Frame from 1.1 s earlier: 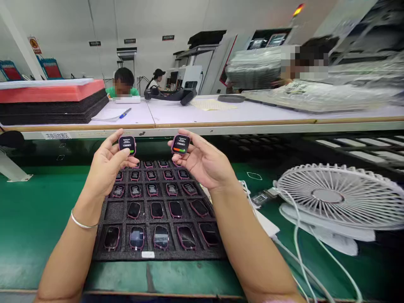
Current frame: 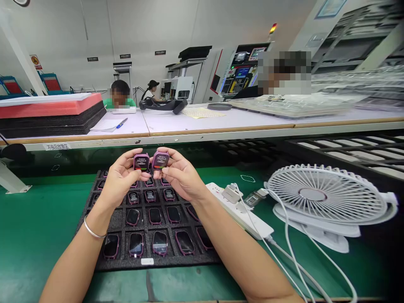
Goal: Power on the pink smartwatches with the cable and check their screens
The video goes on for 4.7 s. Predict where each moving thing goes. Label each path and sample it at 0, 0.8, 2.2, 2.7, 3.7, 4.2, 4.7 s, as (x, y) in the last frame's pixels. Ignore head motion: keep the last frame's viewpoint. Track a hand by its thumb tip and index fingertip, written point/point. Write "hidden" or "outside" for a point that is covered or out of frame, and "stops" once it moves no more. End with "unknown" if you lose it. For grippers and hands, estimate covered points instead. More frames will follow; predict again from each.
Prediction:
pink smartwatch: (141, 162) (142, 162) (145, 165) (145, 165) (135, 117) (130, 90) (133, 186)
pink smartwatch: (161, 161) (161, 161) (163, 163) (162, 163) (155, 116) (158, 86) (149, 186)
left hand: (146, 171)/(142, 151) (150, 172)/(142, 151) (145, 169)/(145, 155) (144, 171)/(144, 155) (131, 122)/(134, 100) (145, 103)/(130, 65) (141, 196)/(134, 173)
right hand: (161, 170)/(158, 150) (160, 170)/(158, 150) (157, 171)/(159, 154) (157, 171)/(157, 154) (159, 102)/(151, 102) (156, 100)/(150, 68) (149, 196)/(144, 176)

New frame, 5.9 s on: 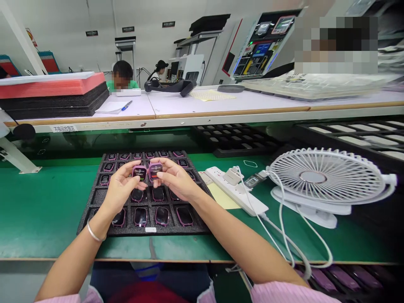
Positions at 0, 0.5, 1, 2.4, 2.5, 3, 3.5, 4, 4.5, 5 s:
pink smartwatch: (140, 173) (115, 177) (80, 183) (100, 196) stops
pink smartwatch: (155, 171) hidden hidden (120, 196) stops

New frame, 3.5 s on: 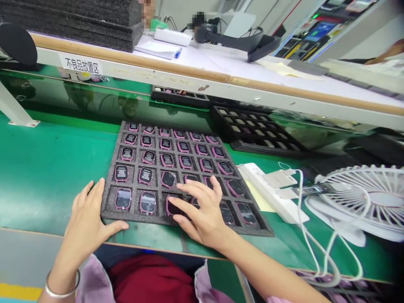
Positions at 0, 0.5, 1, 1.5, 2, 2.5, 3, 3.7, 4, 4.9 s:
pink smartwatch: hidden hidden hidden hidden (205, 157) (177, 154) (176, 160) (104, 102) (105, 88) (105, 152)
pink smartwatch: hidden hidden hidden (197, 181) (208, 167) (179, 158) (179, 166) (179, 167) (180, 166) (225, 154)
left hand: (125, 217)/(104, 178) (119, 214)/(102, 178) (133, 200)/(122, 187) (199, 183)/(187, 176) (210, 164)/(202, 158) (186, 161)/(182, 151) (188, 165)/(183, 153) (114, 116)/(104, 97) (114, 101)/(109, 95) (116, 152)/(108, 142)
right hand: (173, 213)/(166, 202) (178, 213)/(170, 205) (182, 192)/(176, 190) (208, 181)/(213, 180) (220, 172)/(214, 173) (210, 163)/(193, 150) (210, 166)/(190, 154) (207, 166)/(188, 154) (209, 165)/(191, 153) (247, 156)/(239, 146)

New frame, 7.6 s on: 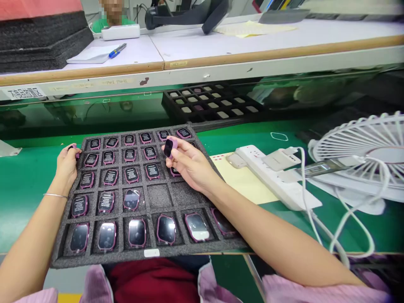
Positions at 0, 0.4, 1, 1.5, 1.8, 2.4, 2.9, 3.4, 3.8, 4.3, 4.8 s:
pink smartwatch: (73, 151) (74, 151) (71, 161) (77, 146) (78, 149) (149, 189) (111, 140) (122, 155) (133, 165) (125, 159) (144, 170)
pink smartwatch: (169, 147) (193, 129) (204, 129) (198, 116) (205, 121) (153, 171) (146, 164) (141, 166) (170, 168) (164, 181) (194, 185)
black foam tray of watches: (144, 185) (146, 185) (148, 200) (150, 176) (152, 181) (150, 175) stops
left hand: (83, 148)/(77, 144) (82, 151)/(77, 145) (80, 160)/(76, 155) (86, 145)/(82, 142) (86, 148)/(83, 144) (153, 191)/(157, 175) (117, 145)/(115, 131) (125, 161)/(128, 147) (137, 170)/(139, 156) (131, 164)/(132, 151) (150, 179)/(151, 161)
right hand: (171, 149)/(168, 139) (192, 129)/(197, 124) (200, 124)/(207, 130) (194, 110)/(202, 116) (199, 116)/(206, 119) (155, 177)/(150, 163) (146, 170)/(138, 155) (140, 173)/(134, 157) (165, 165)/(158, 158) (160, 179)/(153, 175) (185, 175)/(178, 174)

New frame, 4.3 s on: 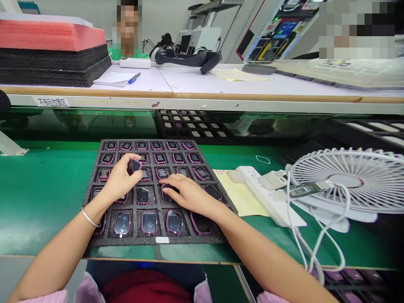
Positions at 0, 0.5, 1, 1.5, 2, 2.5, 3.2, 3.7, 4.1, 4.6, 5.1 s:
pink smartwatch: (134, 167) (151, 178) (171, 192) (198, 172) (194, 172) (187, 176) (142, 154) (128, 146) (142, 167) (147, 174) (145, 172)
pink smartwatch: (168, 190) (195, 195) (193, 195) (191, 194) (191, 194) (191, 194) (192, 194) (189, 179) (160, 172) (167, 175) (167, 173)
left hand: (140, 172)/(141, 160) (156, 187)/(157, 171) (173, 205)/(177, 182) (143, 185)/(145, 176) (142, 202)/(147, 197) (167, 190)/(167, 177) (153, 155)/(145, 150) (141, 152)/(135, 142) (150, 171)/(147, 159) (154, 177)/(153, 164) (155, 175)/(152, 163)
right hand: (163, 189)/(157, 185) (186, 186)/(179, 186) (171, 187)/(173, 189) (196, 163)/(201, 167) (194, 164)/(196, 168) (189, 169)/(189, 170) (190, 184)/(198, 192) (182, 177)/(187, 175) (165, 174)/(154, 163) (171, 179)/(157, 168) (172, 179)/(158, 166)

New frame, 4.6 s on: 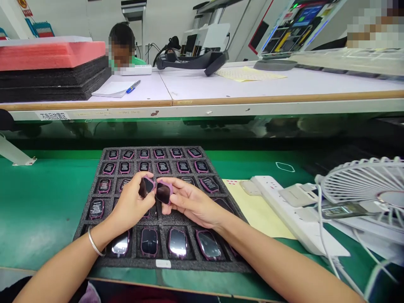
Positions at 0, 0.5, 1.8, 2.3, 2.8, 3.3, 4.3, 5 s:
pink smartwatch: (163, 193) (164, 191) (168, 192) (168, 193) (168, 194) (167, 193) (170, 185) (172, 187)
left hand: (153, 191)/(153, 176) (154, 190)/(152, 175) (153, 194)/(153, 178) (153, 195)/(154, 179) (154, 194)/(154, 179) (154, 194)/(154, 179) (153, 181)/(152, 173) (155, 192)/(154, 179)
right hand: (169, 197)/(156, 181) (171, 196)/(157, 180) (176, 197)/(161, 180) (175, 197)/(161, 181) (175, 197)/(161, 182) (175, 195)/(161, 181) (169, 188)/(165, 174) (167, 189)/(164, 177)

